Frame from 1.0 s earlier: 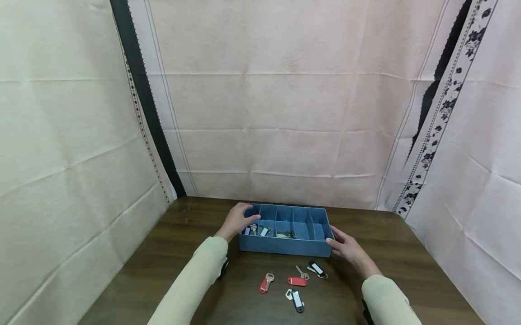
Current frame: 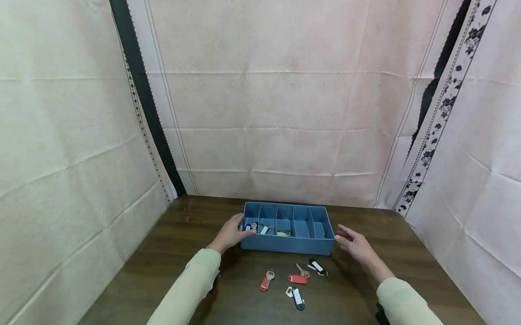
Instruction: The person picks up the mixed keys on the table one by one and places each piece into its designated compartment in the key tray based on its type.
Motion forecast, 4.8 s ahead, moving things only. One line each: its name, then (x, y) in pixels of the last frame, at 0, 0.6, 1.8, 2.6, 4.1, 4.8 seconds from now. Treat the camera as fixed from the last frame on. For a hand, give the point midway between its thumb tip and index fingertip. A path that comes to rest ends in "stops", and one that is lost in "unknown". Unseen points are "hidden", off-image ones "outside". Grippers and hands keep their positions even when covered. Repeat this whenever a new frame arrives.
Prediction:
key with red tag: (299, 278) (299, 278) (299, 278) (299, 277) (303, 251) (310, 227)
right hand: (334, 231) (332, 246) (305, 277) (303, 277) (303, 243) (309, 219)

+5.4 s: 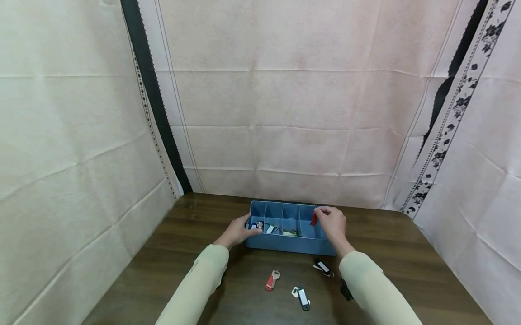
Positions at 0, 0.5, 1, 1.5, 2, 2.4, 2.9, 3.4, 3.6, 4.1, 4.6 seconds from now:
key with red tag: (314, 218) (304, 225) stops
key with red tag: (272, 281) (272, 281) (272, 281) (272, 281) (272, 281) (272, 281) (272, 280) (272, 281) (273, 280) (282, 266) (302, 235)
right hand: (314, 210) (316, 209) (309, 213) (293, 239) (283, 263) (278, 267) (277, 272) (277, 273) (277, 270) (282, 255) (301, 225)

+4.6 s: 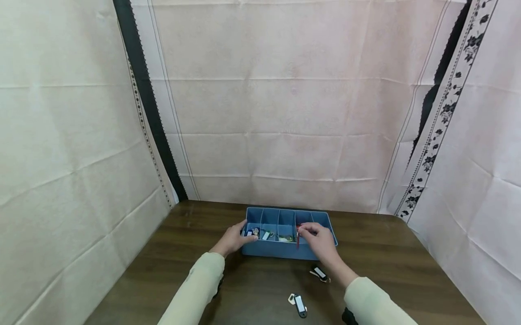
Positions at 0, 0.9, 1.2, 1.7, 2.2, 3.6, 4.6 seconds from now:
key with red tag: (298, 240) (309, 226) (309, 239) stops
right hand: (297, 230) (311, 213) (314, 211) (318, 214) (318, 220) (295, 282) (293, 296)

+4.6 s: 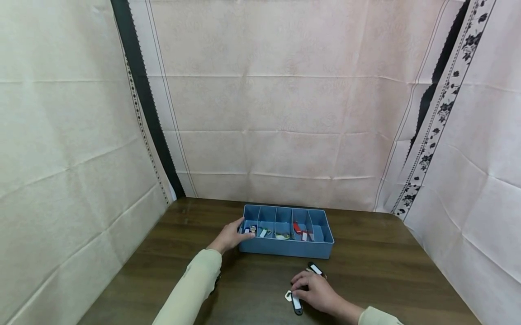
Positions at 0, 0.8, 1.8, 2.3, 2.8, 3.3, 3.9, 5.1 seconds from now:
key with black tag: (296, 302) (294, 289) (306, 250) (316, 233) (325, 223) (323, 220) (318, 236) (318, 236)
right hand: (289, 293) (290, 278) (305, 241) (317, 223) (326, 212) (324, 210) (335, 213) (342, 242)

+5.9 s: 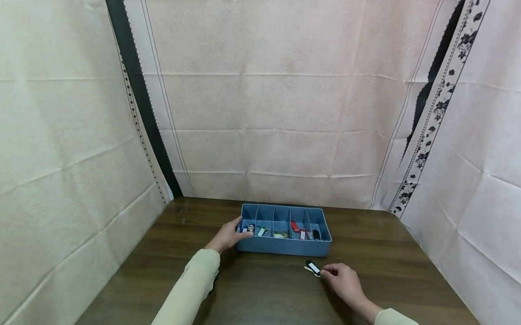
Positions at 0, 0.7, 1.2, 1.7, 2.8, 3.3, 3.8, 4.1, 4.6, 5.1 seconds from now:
key with black tag: (313, 268) (313, 268) (314, 268) (315, 266) (316, 260) (318, 244) (321, 235) (323, 229) (323, 224) (321, 223)
right hand: (320, 271) (319, 276) (321, 275) (323, 269) (319, 253) (320, 237) (323, 227) (326, 220) (326, 215) (323, 215)

